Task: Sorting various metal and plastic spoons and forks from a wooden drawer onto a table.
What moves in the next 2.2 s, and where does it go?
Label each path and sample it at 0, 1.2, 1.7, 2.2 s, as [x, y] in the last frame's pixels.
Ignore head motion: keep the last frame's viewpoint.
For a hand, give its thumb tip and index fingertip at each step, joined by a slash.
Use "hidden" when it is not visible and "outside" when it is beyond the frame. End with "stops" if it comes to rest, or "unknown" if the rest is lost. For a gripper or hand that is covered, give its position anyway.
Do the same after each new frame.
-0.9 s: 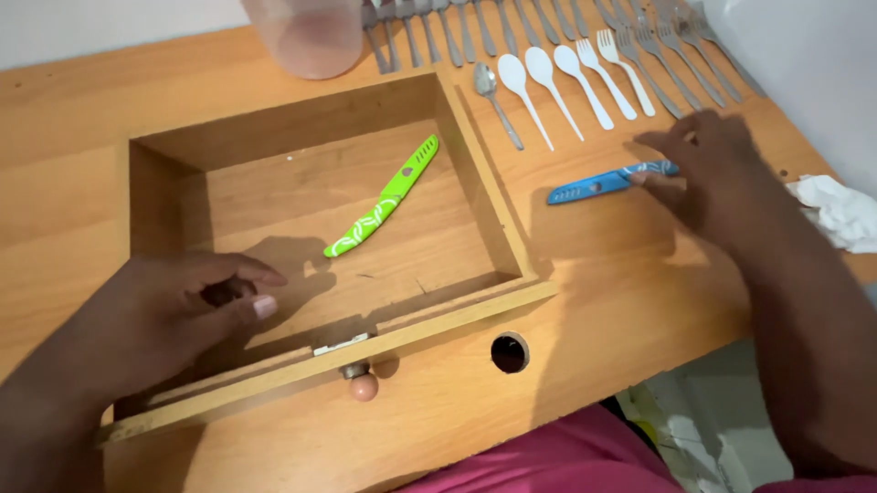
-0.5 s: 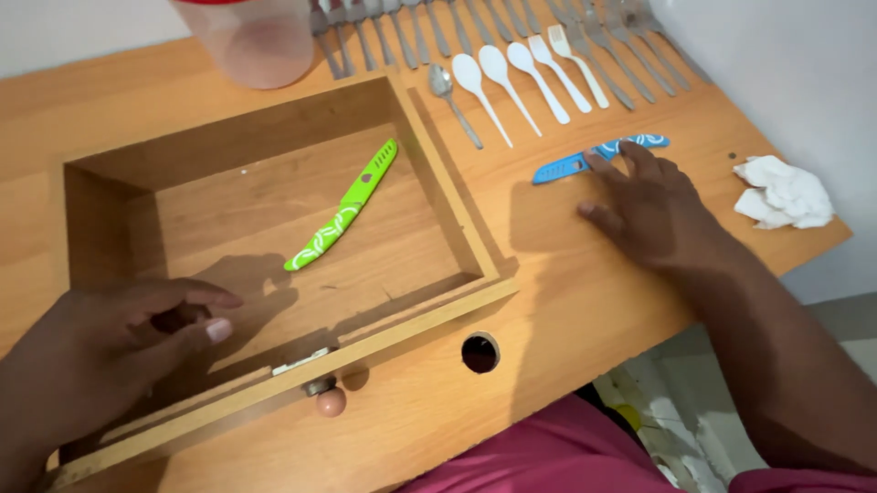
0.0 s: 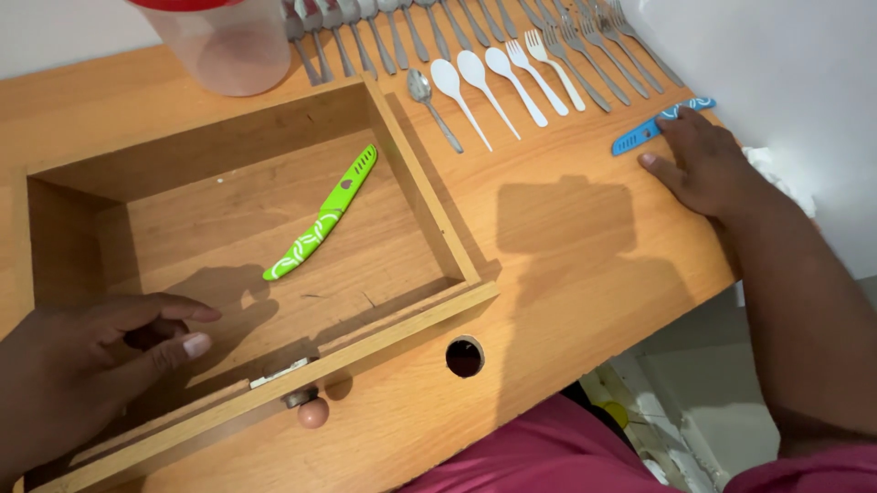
green knife with white-patterned handle: [327, 216] [327, 216] [324, 190] [329, 232]
left hand: [189, 349]/[203, 331] [242, 298]/[251, 278] [326, 247]/[318, 230] [310, 282]/[310, 226]

